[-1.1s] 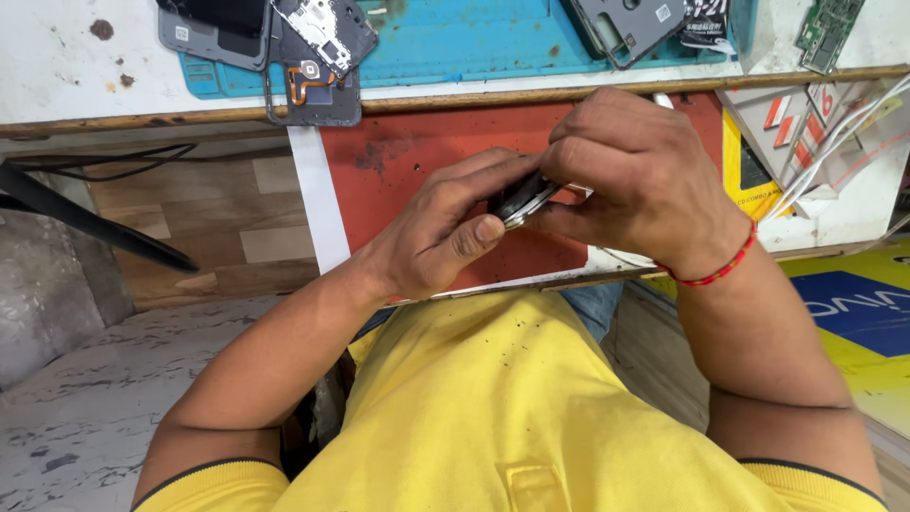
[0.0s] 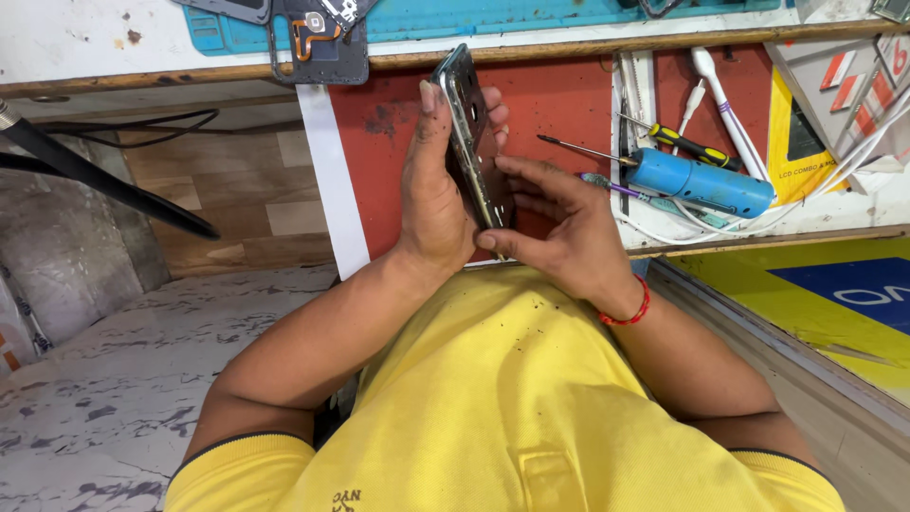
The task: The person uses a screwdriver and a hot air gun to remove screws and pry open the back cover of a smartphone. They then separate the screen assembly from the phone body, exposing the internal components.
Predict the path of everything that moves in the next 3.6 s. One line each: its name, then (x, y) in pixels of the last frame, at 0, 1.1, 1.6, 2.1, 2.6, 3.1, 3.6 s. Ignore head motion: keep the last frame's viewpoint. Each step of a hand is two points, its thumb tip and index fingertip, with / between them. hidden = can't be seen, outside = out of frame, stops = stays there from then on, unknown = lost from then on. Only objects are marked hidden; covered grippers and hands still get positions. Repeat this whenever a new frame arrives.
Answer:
smartphone body with battery and circuit board: (464, 145) (467, 165) (462, 169) (457, 170) (453, 176) (447, 174) (341, 163)
silver-edged smartphone back cover: (479, 139) (524, 138) (525, 129) (527, 130) (530, 131) (540, 129) (614, 111)
left hand: (416, 101)/(478, 85) (410, 95)/(494, 89) (405, 102)/(476, 86) (402, 111)/(477, 94) (390, 115)/(463, 102) (385, 119)/(450, 108) (227, 127)/(334, 111)
right hand: (485, 246)/(496, 160) (562, 211)/(534, 166) (583, 169)/(537, 160) (585, 170)/(546, 164) (597, 159)/(560, 157) (608, 155)/(575, 140) (673, 146)/(646, 121)

